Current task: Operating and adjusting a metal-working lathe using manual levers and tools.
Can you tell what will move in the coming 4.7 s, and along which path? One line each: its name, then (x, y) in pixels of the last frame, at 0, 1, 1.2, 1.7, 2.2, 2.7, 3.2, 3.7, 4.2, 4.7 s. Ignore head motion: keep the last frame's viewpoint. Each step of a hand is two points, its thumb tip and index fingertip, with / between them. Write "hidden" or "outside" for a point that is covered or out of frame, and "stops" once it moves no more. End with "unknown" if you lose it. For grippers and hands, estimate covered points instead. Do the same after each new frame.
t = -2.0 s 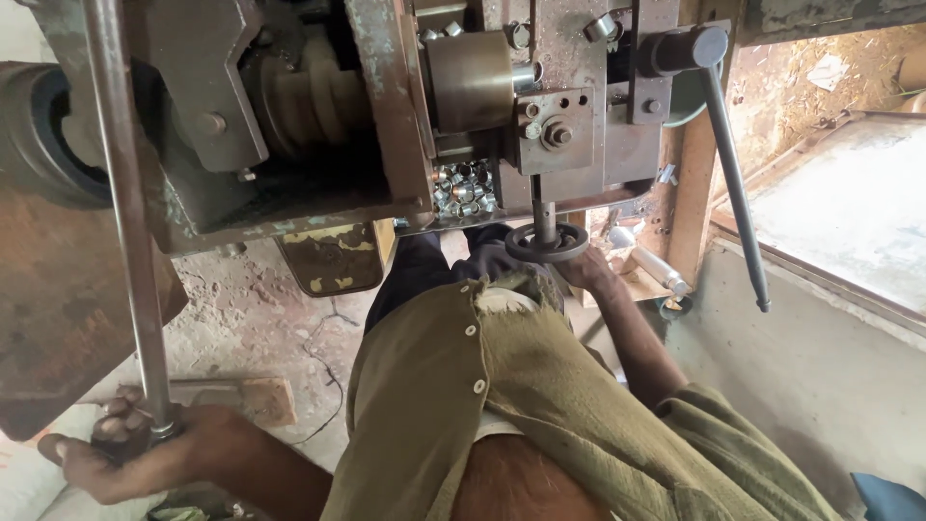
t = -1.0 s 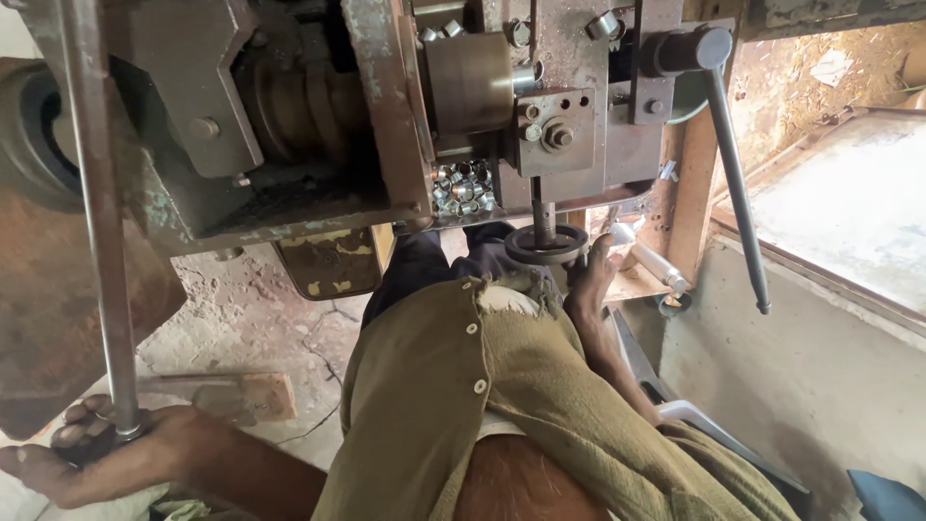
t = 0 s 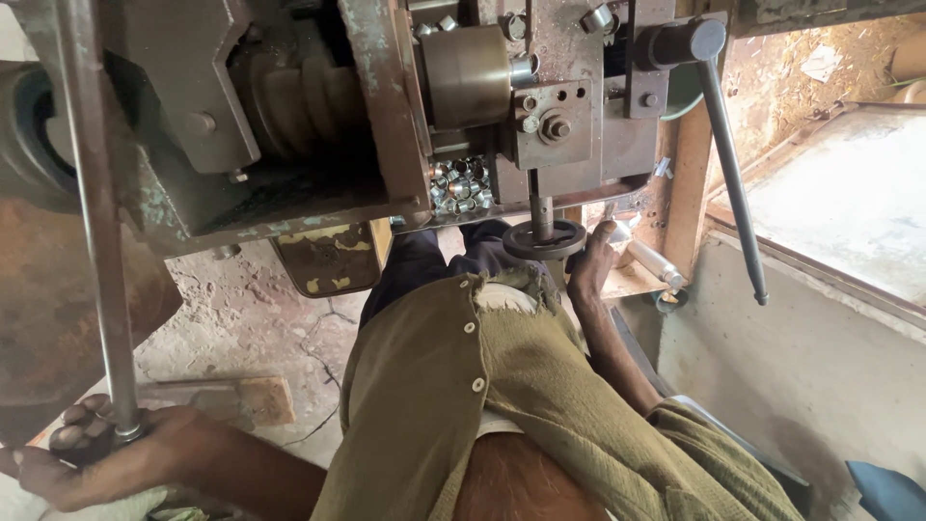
long steel lever: (103, 214) (119, 221) (100, 214) (109, 219) (99, 220) (94, 215) (102, 217) (113, 223) (89, 220) (81, 222)
left hand: (26, 478)/(1, 442) (79, 460)/(43, 443) (44, 478)/outside (25, 487)/outside (30, 490)/outside (32, 489)/outside (26, 471)/(2, 436) (87, 456)/(54, 449) (16, 481)/outside (18, 488)/(25, 445)
right hand: (612, 225)/(575, 256) (532, 244)/(520, 239) (524, 254)/(516, 243) (547, 260)/(532, 264) (610, 230)/(584, 253) (608, 225)/(573, 252) (517, 249)/(520, 242) (529, 245)/(515, 243) (535, 250)/(539, 239) (601, 231)/(568, 258)

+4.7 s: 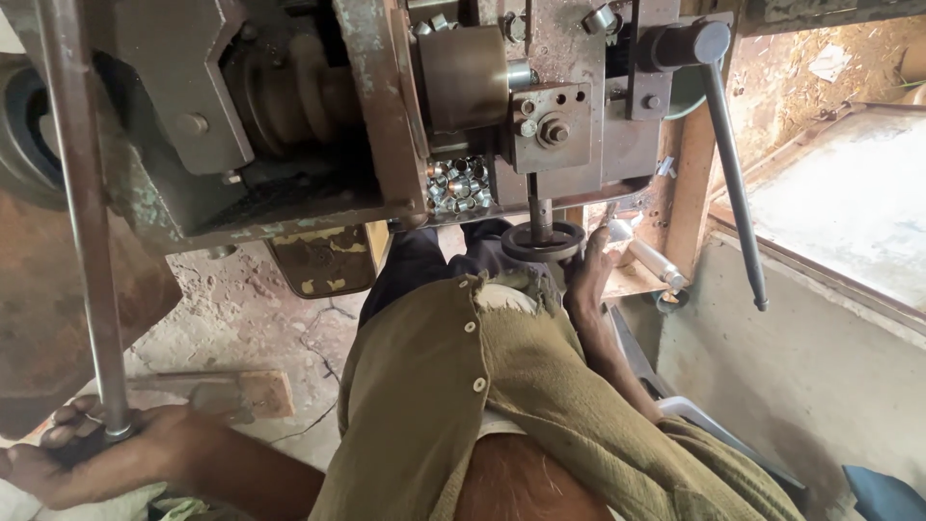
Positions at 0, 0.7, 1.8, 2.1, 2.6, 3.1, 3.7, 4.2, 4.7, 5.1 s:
long steel lever: (90, 214) (97, 208) (108, 205) (98, 209) (101, 217) (101, 215) (108, 214) (112, 206) (101, 211) (104, 215)
left hand: (24, 479)/(31, 436) (20, 468)/(31, 426) (42, 458)/(18, 430) (25, 460)/(38, 423) (27, 468)/(21, 431) (25, 461)/(48, 427) (34, 451)/(33, 419) (47, 464)/(22, 426) (19, 460)/(44, 426) (26, 463)/(33, 423)
right hand: (607, 232)/(573, 258) (614, 223)/(572, 252) (525, 255)/(519, 243) (562, 251)/(555, 239) (596, 236)/(566, 248) (614, 224)/(583, 248) (540, 239)/(521, 247) (528, 253)/(519, 243) (559, 252)/(566, 233) (592, 241)/(564, 250)

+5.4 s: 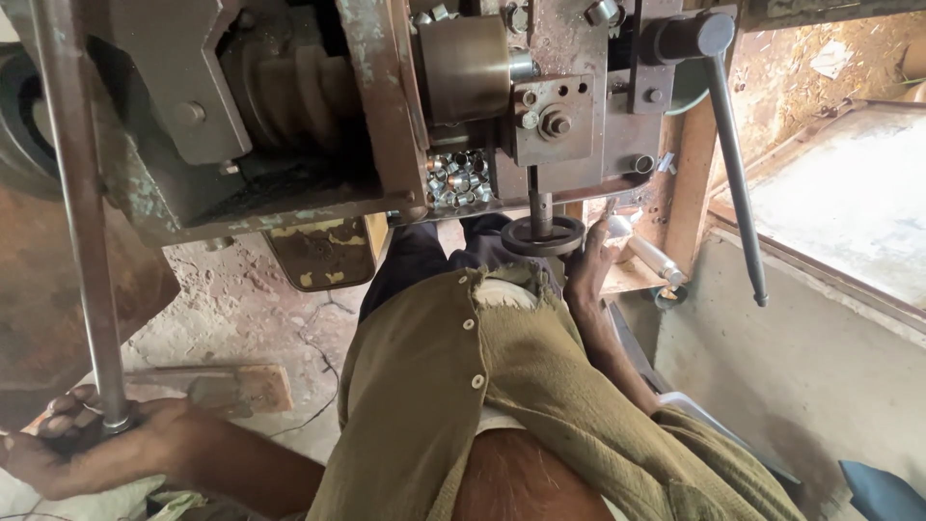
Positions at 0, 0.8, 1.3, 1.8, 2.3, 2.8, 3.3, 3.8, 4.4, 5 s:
left hand: (8, 456)/(41, 423) (12, 463)/(27, 424) (16, 453)/(13, 427) outside/(22, 430) (3, 460)/(31, 427) (13, 458)/(49, 430) (7, 452)/(40, 426) (5, 449)/(24, 425) (19, 463)/(18, 430) (15, 464)/(54, 437)
right hand: (607, 225)/(573, 247) (574, 234)/(561, 241) (550, 257)/(541, 245) (533, 232)/(521, 225) (543, 245)/(526, 244) (606, 225)/(581, 256) (608, 221)/(574, 249) (535, 240)/(531, 239) (518, 250)/(511, 237) (550, 251)/(533, 253)

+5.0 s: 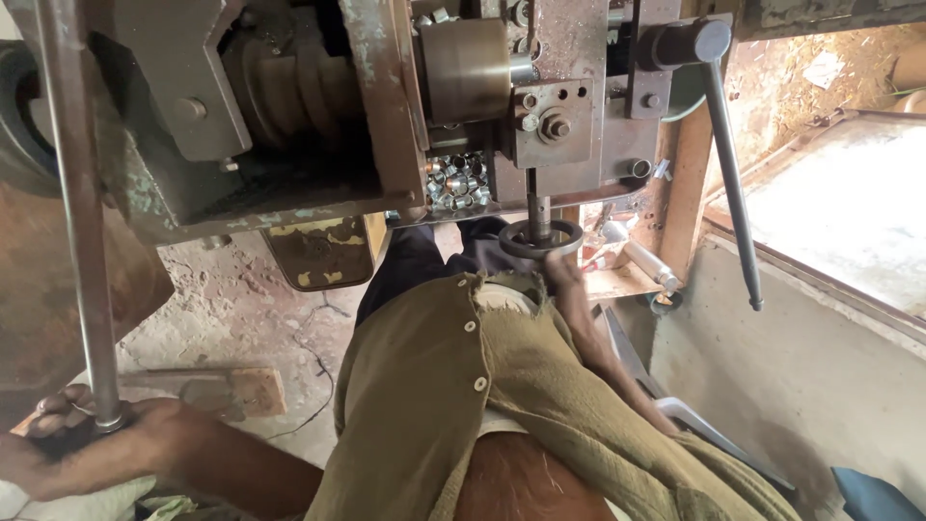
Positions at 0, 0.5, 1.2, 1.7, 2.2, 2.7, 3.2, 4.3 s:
long steel lever: (83, 210) (86, 205) (97, 201) (100, 200) (88, 205) (98, 207) stops
left hand: (10, 455)/(49, 429) (15, 446)/(52, 421) (15, 442)/(32, 410) (33, 436)/(31, 401) outside/(45, 425) (8, 452)/(45, 424) (13, 445)/(51, 424) (27, 447)/outside
right hand: (552, 251)/(535, 253) (610, 221)/(576, 248) (530, 241)/(530, 245) (535, 262)/(519, 241) (541, 256)/(533, 241) (578, 247)/(556, 254) (612, 225)/(583, 249) (537, 263)/(526, 250)

